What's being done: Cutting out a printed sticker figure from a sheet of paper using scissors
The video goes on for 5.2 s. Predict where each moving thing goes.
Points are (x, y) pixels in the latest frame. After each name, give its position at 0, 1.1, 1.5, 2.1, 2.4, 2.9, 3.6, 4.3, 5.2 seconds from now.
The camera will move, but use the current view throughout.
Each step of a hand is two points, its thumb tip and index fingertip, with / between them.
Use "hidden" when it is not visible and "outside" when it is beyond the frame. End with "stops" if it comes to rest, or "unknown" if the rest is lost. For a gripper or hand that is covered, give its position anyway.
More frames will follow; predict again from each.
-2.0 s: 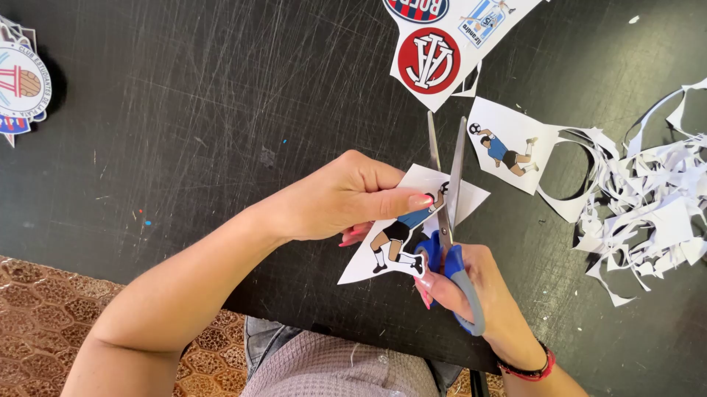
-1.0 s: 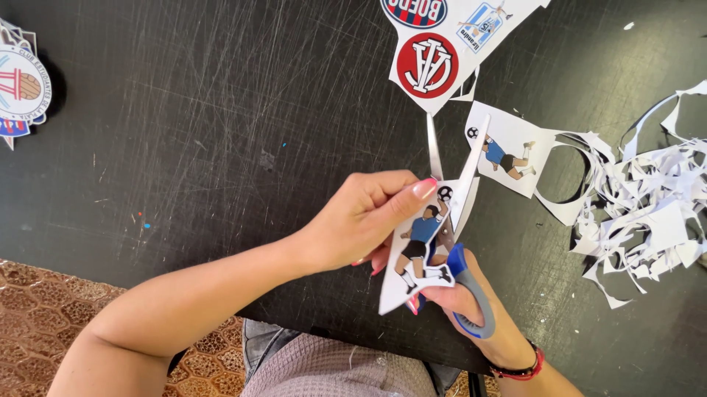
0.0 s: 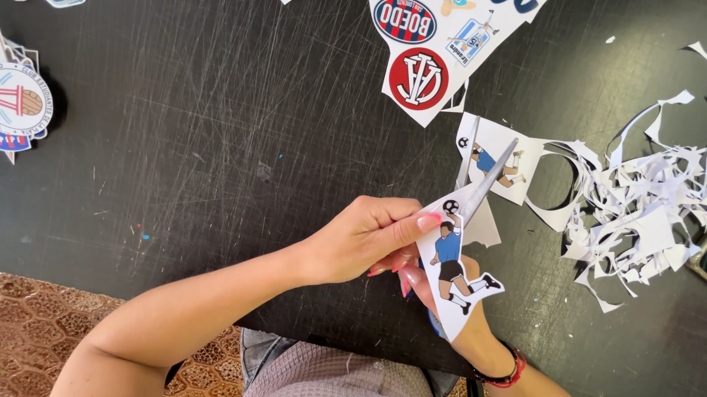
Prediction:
blue and grey scissors: (463, 218) (446, 231) (441, 233) (443, 231) (529, 266) (503, 203) (528, 197) (441, 280) (457, 227)
soccer player sticker: (450, 258) (413, 236) (408, 227) (406, 217) (379, 177) (402, 242) (404, 242) (395, 188) (418, 232)
left hand: (432, 221)/(410, 256) (418, 195)/(395, 225) (416, 181)/(404, 212) (421, 197)/(416, 228) (381, 149)/(393, 187) (425, 235)/(398, 261) (424, 227)/(394, 261) (404, 164)/(397, 207) (430, 215)/(431, 262)
right hand: (404, 258)/(398, 271) (413, 274)/(427, 299) (406, 268)/(417, 299) (417, 278)/(414, 302) (500, 302)/(517, 318) (439, 236)/(474, 200) (453, 234)/(471, 217) (424, 329)/(421, 336) (408, 263)/(421, 297)

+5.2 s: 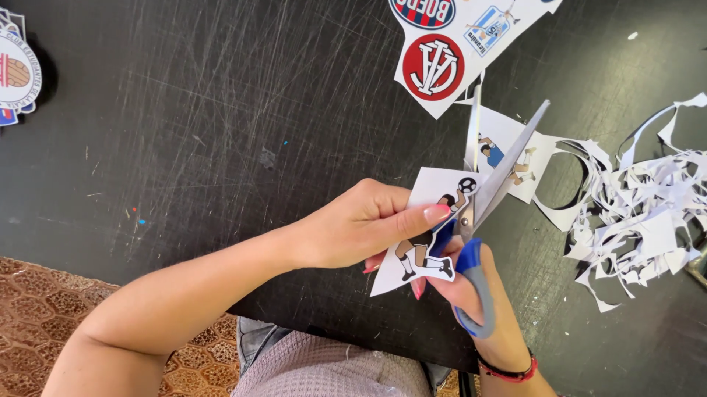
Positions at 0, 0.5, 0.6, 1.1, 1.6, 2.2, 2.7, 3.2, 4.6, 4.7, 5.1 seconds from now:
blue and grey scissors: (465, 224) (452, 224) (456, 222) (459, 229) (458, 238) (481, 221) (488, 218) (489, 217) (450, 240) (448, 240) (445, 245)
soccer player sticker: (429, 229) (415, 204) (419, 212) (421, 232) (424, 246) (456, 263) (462, 268) (449, 258) (392, 223) (388, 222) (377, 217)
left hand: (444, 213)/(440, 260) (426, 186)/(424, 225) (431, 196)/(429, 234) (438, 214)/(432, 262) (423, 193)/(395, 221) (439, 222)/(425, 260) (443, 231)/(427, 263) (440, 219)/(421, 261) (422, 185)/(401, 210) (420, 184)/(411, 209) (415, 184)/(393, 202)
right hand: (413, 259)/(424, 293) (422, 275)/(412, 284) (414, 264)/(426, 293) (416, 266)/(429, 289) (412, 293)/(419, 294) (407, 262)/(419, 259) (409, 262)/(418, 276) (425, 268)/(432, 284) (405, 265)/(422, 300) (404, 267)/(421, 301) (403, 271)/(419, 302)

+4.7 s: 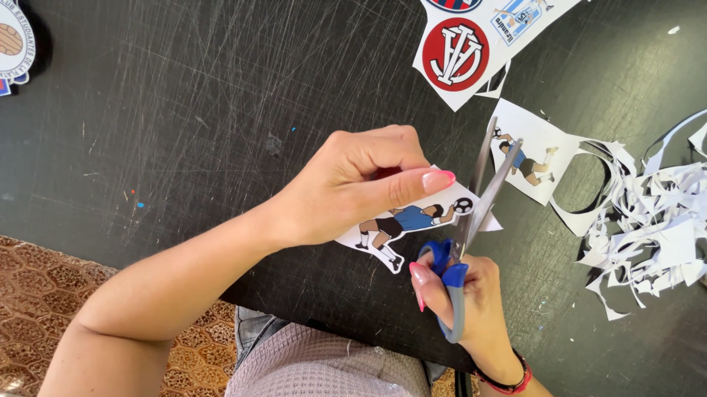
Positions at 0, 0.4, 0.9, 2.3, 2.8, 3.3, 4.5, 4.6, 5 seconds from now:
blue and grey scissors: (460, 240) (456, 245) (475, 237) (467, 242) (453, 248) (427, 264) (447, 244) stops
soccer player sticker: (402, 222) (390, 215) (419, 210) (424, 174) (412, 174) (380, 183) (482, 147) (462, 154) (474, 162)
left hand: (440, 183)/(427, 208) (434, 182)/(409, 200) (435, 210)/(417, 241) (403, 156)/(376, 142) (398, 125)/(365, 113) (385, 111)/(366, 99) (414, 157)/(378, 179) (426, 177)/(392, 201) (438, 202)/(404, 217)
right hand: (412, 266)/(427, 301) (411, 270)/(425, 302) (426, 268)/(436, 299) (422, 269)/(439, 306) (409, 278)/(438, 321) (391, 297)/(423, 333) (401, 274)/(424, 321) (396, 273)/(429, 324) (397, 277)/(416, 312)

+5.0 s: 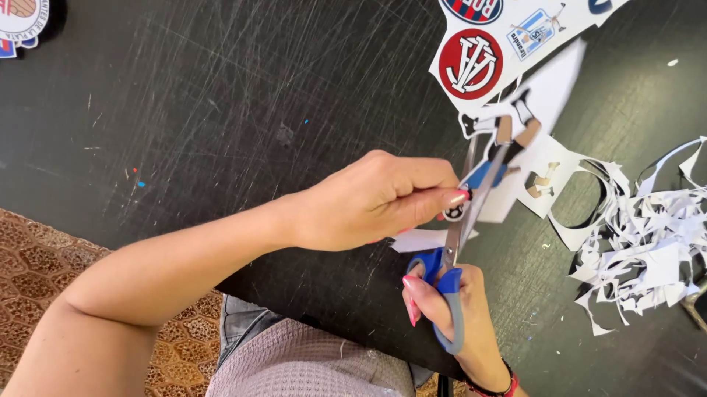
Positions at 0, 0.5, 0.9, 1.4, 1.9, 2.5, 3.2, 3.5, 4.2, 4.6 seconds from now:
blue and grey scissors: (451, 250) (457, 253) (460, 254) (457, 256) (460, 254) (423, 263) (467, 264) (474, 255) (474, 258) (456, 264)
soccer player sticker: (494, 164) (493, 182) (498, 181) (501, 186) (491, 181) (407, 194) (444, 194) (453, 203) (455, 208) (453, 195)
left hand: (455, 201)/(419, 214) (460, 217)/(427, 235) (466, 220)/(437, 239) (459, 220)/(430, 243) (461, 217)/(425, 246) (430, 126)/(429, 142) (460, 212)/(440, 224) (465, 221)/(470, 217) (467, 218)/(464, 235) (463, 200)/(445, 209)
right hand: (402, 276)/(417, 312) (410, 285)/(424, 313) (410, 282)/(419, 312) (416, 289)/(424, 309) (415, 286)/(429, 314) (401, 315)/(412, 330) (438, 319)/(429, 327) (432, 301)/(420, 308) (421, 276)/(426, 310) (409, 287)/(423, 319)

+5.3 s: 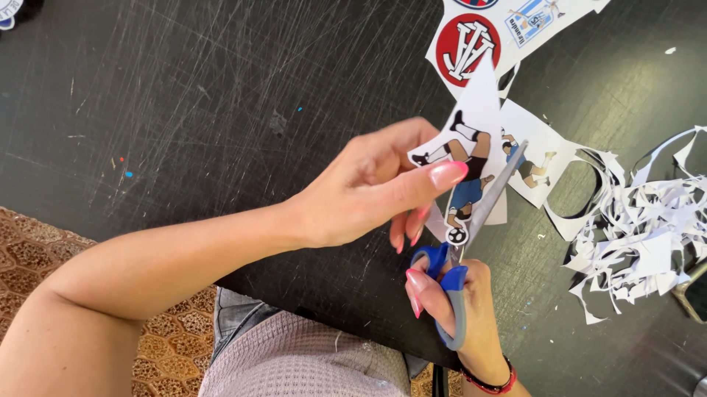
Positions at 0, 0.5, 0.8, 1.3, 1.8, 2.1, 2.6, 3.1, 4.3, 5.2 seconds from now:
blue and grey scissors: (456, 250) (456, 251) (455, 251) (462, 245) (469, 241) (470, 238) (465, 248) (458, 249) (478, 239) (472, 246)
soccer player sticker: (470, 179) (470, 179) (469, 178) (458, 193) (460, 196) (460, 196) (459, 194) (452, 196) (466, 221) (471, 211)
left hand: (453, 176)/(451, 179) (457, 207)/(414, 227) (460, 207)/(421, 233) (456, 201)/(441, 220) (458, 206)/(438, 226) (456, 205)/(432, 229) (460, 204)/(425, 221) (454, 200)/(404, 224) (469, 228)/(428, 253) (466, 217)/(441, 249)
right hand: (409, 271)/(423, 306) (410, 273)/(414, 291) (408, 270)/(422, 304) (412, 284)/(417, 310) (404, 272)/(409, 306) (406, 265)/(410, 297) (411, 273)/(428, 304) (409, 276)/(430, 314) (408, 274)/(412, 295) (418, 265)/(420, 275)

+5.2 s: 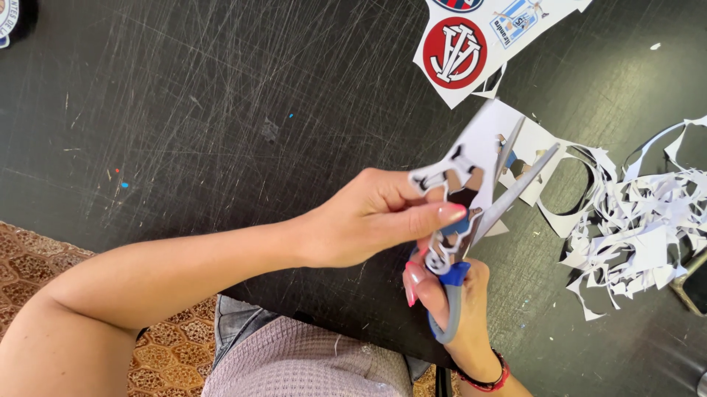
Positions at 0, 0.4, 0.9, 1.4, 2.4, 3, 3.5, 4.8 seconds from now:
blue and grey scissors: (464, 245) (445, 239) (463, 235) (493, 233) (466, 239) (458, 240) (454, 241) (436, 249)
soccer player sticker: (457, 210) (444, 173) (455, 205) (455, 203) (455, 211) (459, 197) (455, 194) (438, 198)
left hand: (453, 216)/(429, 249) (438, 177)/(415, 201) (453, 210)/(426, 249) (446, 204)/(448, 237) (455, 217)/(434, 248) (444, 192)/(457, 195) (447, 188)/(443, 193) (441, 170)/(429, 186)
right hand: (411, 265)/(414, 275) (419, 294)/(399, 300) (414, 259)/(411, 285) (436, 252)/(423, 279) (412, 261)/(413, 289) (411, 268)/(416, 301) (407, 271)/(419, 298) (397, 279)/(420, 313)

